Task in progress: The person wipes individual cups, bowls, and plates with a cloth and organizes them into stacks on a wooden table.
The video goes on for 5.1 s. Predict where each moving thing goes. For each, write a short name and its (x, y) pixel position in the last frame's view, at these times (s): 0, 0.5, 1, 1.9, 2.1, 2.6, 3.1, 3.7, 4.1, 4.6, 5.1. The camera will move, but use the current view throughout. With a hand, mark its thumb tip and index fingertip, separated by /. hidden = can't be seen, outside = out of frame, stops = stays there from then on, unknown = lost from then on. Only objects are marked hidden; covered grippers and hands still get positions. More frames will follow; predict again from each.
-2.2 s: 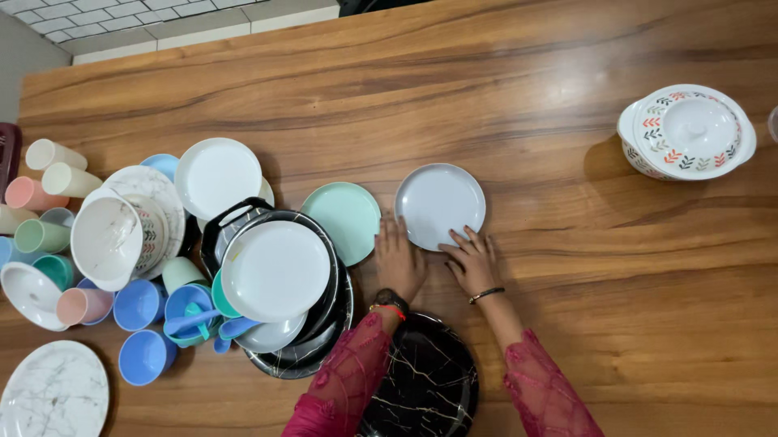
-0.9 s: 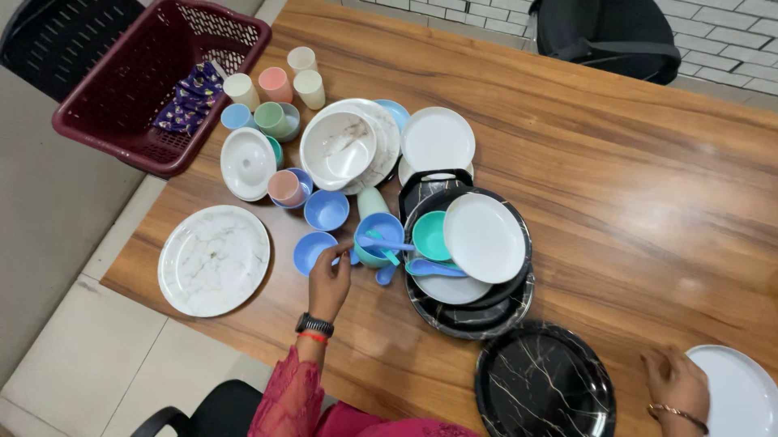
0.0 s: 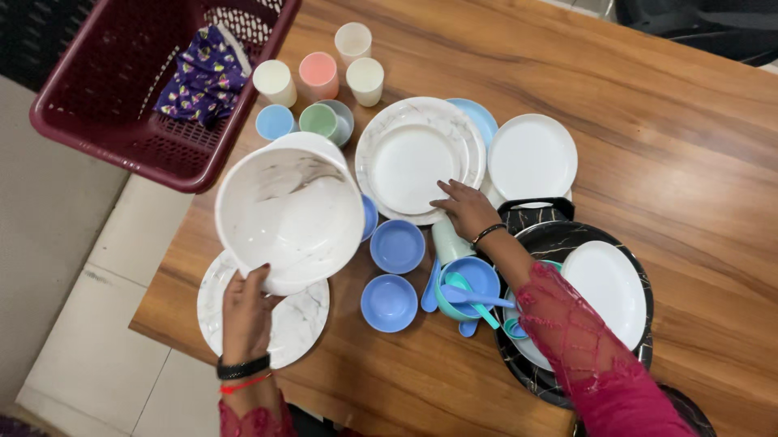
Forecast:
white casserole bowl: (291, 217) (48, 316) (248, 339) (428, 350) (497, 383) outside (752, 408) (627, 229) (620, 202) stops
leaf-patterned casserole lid: (289, 195) (289, 195) (301, 189) (438, 387) (514, 410) outside (757, 409) (630, 225) (626, 196) stops
small white plate: (605, 291) (605, 291) (605, 291) (605, 291) (605, 291) (605, 291) (605, 291) (605, 291) (605, 291) (585, 322) outside
left hand: (262, 270)/(269, 259) (94, 383)/(95, 360) (208, 380)/(214, 364) (339, 345)/(392, 320) (404, 370)/(450, 345) (562, 411)/(586, 380) (704, 369)/(675, 350) (587, 199)/(572, 194) (595, 205)/(577, 191) (530, 371)/(523, 351) outside
right hand: (452, 211)/(440, 200) (424, 204)/(419, 188) (320, 189)/(332, 177) (503, 436)/(485, 419) outside outside outside (684, 241)/(673, 238) (701, 255)/(699, 248) (592, 389)/(584, 368) outside

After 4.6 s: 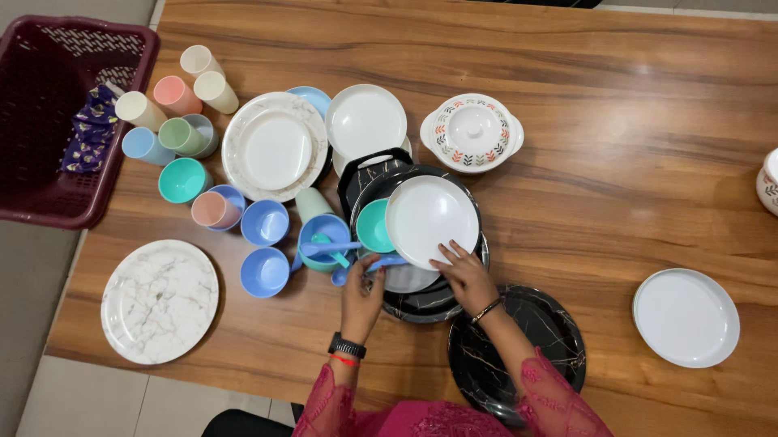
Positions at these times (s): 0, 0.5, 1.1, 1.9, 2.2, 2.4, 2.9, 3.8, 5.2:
small grey plate: (686, 318) (686, 318) (686, 318) (500, 292) (296, 275) (208, 276) (162, 268) (155, 278) (155, 278)
mint green plate: hidden hidden hidden (644, 308) (644, 308) hidden hidden (655, 306) outside
small white plate: (432, 222) (506, 295) (518, 325) stops
left hand: (382, 268)/(377, 255) (462, 324)/(458, 325) (481, 355)/(477, 360) (421, 314)/(443, 322) (249, 313)/(259, 296) (190, 318)/(192, 310) (150, 302)/(149, 301) (338, 292)/(320, 264) outside
right hand: (441, 274)/(429, 257) (514, 362)/(500, 347) (639, 357)/(643, 338) (495, 359)/(501, 354) (310, 340)/(296, 333) (244, 309)/(222, 306) (235, 305)/(209, 284) (608, 335)/(622, 320) outside

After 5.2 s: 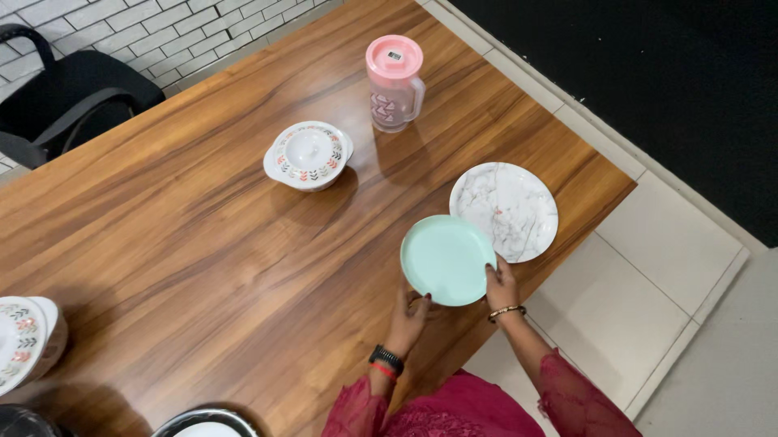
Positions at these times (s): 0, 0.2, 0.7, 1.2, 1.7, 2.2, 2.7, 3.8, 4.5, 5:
mint green plate: (449, 260) (496, 221) (489, 200) stops
stack of black marble plates topped with a grey plate: outside outside outside outside outside outside (159, 327) (170, 276) stops
black marble tray: outside outside outside outside outside outside (39, 413) stops
teal bowl: outside outside outside outside outside outside (77, 333) (160, 254) (510, 212) (500, 192)
teal soup spoon: hidden hidden hidden hidden outside outside (149, 335) (136, 284) stops
blue soup spoon: outside outside outside outside outside outside (128, 349) (144, 277) stops
left hand: (426, 299)/(410, 273) (469, 292)/(464, 271) (324, 339)/(320, 328) outside outside outside (158, 401)/(149, 393) (182, 405)/(183, 389) (430, 307)/(430, 297) (453, 267)/(463, 238)
right hand: (486, 264)/(487, 249) (529, 235)/(529, 225) (516, 221)/(538, 199) (320, 288)/(311, 283) (60, 432)/(70, 410) (83, 430)/(103, 398) (207, 306)/(210, 288) (214, 275)/(212, 267) (500, 229)/(508, 225) (491, 222)/(496, 211)

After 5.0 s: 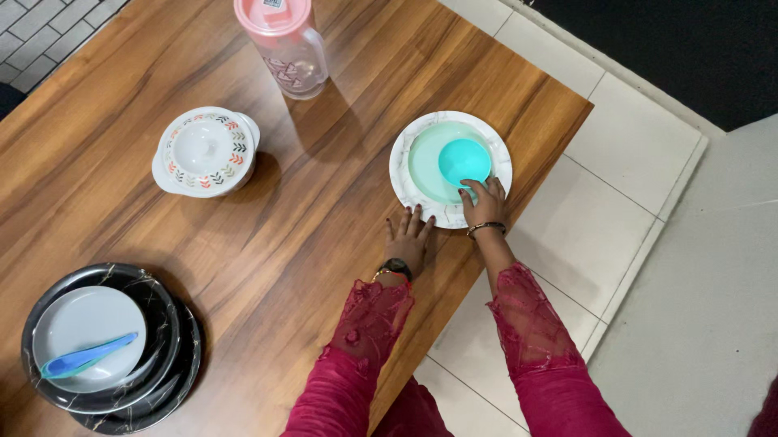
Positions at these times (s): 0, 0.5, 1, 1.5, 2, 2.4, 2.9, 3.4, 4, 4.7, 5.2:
left hand: (425, 250)/(432, 217) (324, 313)/(312, 291) outside outside outside outside outside outside outside outside outside
right hand: (461, 193)/(465, 180) (381, 288)/(382, 267) outside outside outside outside outside outside outside outside outside

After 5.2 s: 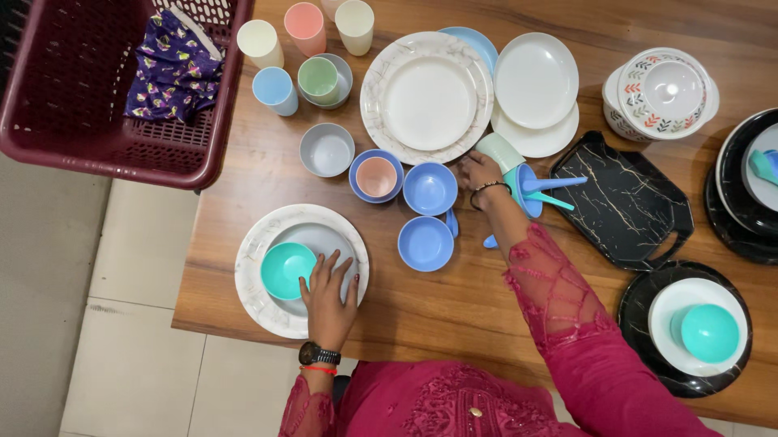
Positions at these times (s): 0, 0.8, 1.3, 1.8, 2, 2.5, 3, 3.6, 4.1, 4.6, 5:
teal soup spoon: (548, 199) (548, 199) (514, 202) (552, 231) (552, 231) (538, 237) (426, 267) (295, 275) (288, 296) stops
blue soup spoon: (552, 183) (543, 192) (519, 211) (579, 230) (589, 217) (574, 199) stops
teal soup spoon: (762, 166) (762, 166) (762, 166) (762, 166) (762, 166) (762, 166) (762, 166) (762, 166) (762, 166) (759, 180) outside
blue soup spoon: (773, 159) (773, 159) (773, 159) (773, 159) (773, 159) (773, 159) (773, 159) (773, 159) (773, 159) (761, 179) outside
white marble plate with a smaller white plate on it: (427, 98) (409, 89) stops
left hand: (353, 279)/(349, 260) (373, 279)/(372, 262) (415, 290)/(417, 273) (452, 291)/(455, 275) (466, 300)/(468, 284) (472, 309)/(476, 292) (433, 296)/(438, 287) (290, 295)/(298, 303) (360, 311)/(341, 303) (646, 324)/(650, 309) (678, 322)/(683, 309)
right hand: (465, 160)/(464, 153) (562, 178)/(562, 162) (517, 222)/(536, 206) (568, 232)/(577, 236) (581, 222)/(600, 222) (533, 245)/(541, 243) (445, 300)/(438, 280) (379, 318)/(367, 306) (635, 233)/(627, 222) outside outside

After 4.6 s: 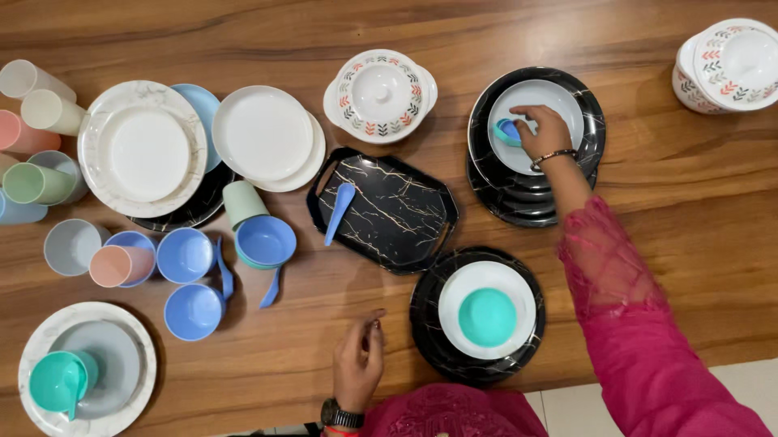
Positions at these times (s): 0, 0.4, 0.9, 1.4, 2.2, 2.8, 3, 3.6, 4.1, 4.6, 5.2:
teal soup spoon: (504, 132) (533, 105) (507, 214) (485, 318) (507, 329) stops
teal soup spoon: hidden hidden (521, 132) (521, 132) (539, 129) (598, 262) (638, 391) outside outside outside hidden
blue soup spoon: (512, 130) (541, 117) (555, 127) stops
left hand: (363, 323)/(367, 306) (395, 310)/(399, 295) (464, 301)/(454, 275) (489, 331)/(488, 347) (450, 359)/(461, 350) (537, 376)/(538, 363) (602, 375)/(600, 364) outside outside (759, 325)/(752, 312) (579, 419)/(576, 400)
right hand: (509, 125)/(508, 110) (525, 107)/(541, 89) (521, 208)/(541, 186) (501, 365)/(494, 371) (523, 146)/(535, 140) (579, 269)/(571, 273) (635, 385)/(623, 380) outside outside outside (633, 363)/(624, 351)

